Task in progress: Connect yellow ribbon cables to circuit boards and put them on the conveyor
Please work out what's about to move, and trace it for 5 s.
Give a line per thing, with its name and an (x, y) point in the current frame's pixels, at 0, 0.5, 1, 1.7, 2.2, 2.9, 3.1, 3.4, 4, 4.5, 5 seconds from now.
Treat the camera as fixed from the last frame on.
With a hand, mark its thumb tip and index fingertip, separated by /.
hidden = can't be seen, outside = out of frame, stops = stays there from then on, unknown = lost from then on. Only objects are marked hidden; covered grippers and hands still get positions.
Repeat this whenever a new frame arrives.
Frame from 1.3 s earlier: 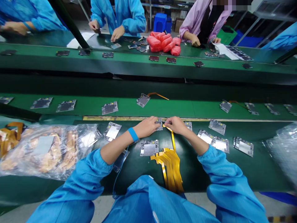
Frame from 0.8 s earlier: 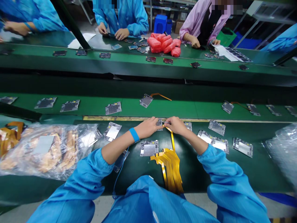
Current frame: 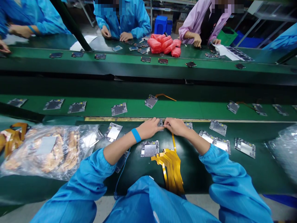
gray circuit board: (160, 125) (160, 126) (178, 109) (183, 111) stops
yellow ribbon cable: (173, 138) (175, 135) (193, 107) (199, 109) stops
gray circuit board: (119, 109) (119, 109) (119, 109) (135, 110) (152, 120) (159, 128) stops
yellow ribbon cable: hidden hidden hidden hidden hidden (163, 174) (167, 156) (170, 145) (175, 144) (182, 157) (179, 151)
left hand: (159, 129)/(163, 128) (154, 130)/(159, 125) (168, 107)/(168, 99) (132, 112)/(138, 105) (147, 121)/(156, 115) (157, 130)/(163, 123) (161, 124)/(160, 123) (167, 131)/(162, 135) (162, 129)/(160, 133) (155, 131)/(158, 127) (155, 129)/(160, 125)
right hand: (165, 125)/(165, 126) (170, 122)/(170, 124) (178, 137)/(176, 134) (160, 161)/(160, 161) (157, 157)/(157, 155) (155, 161)/(152, 158) (165, 140)/(162, 139) (170, 130)/(169, 133) (166, 130)/(169, 133) (167, 143)/(171, 146) (166, 144)/(168, 144)

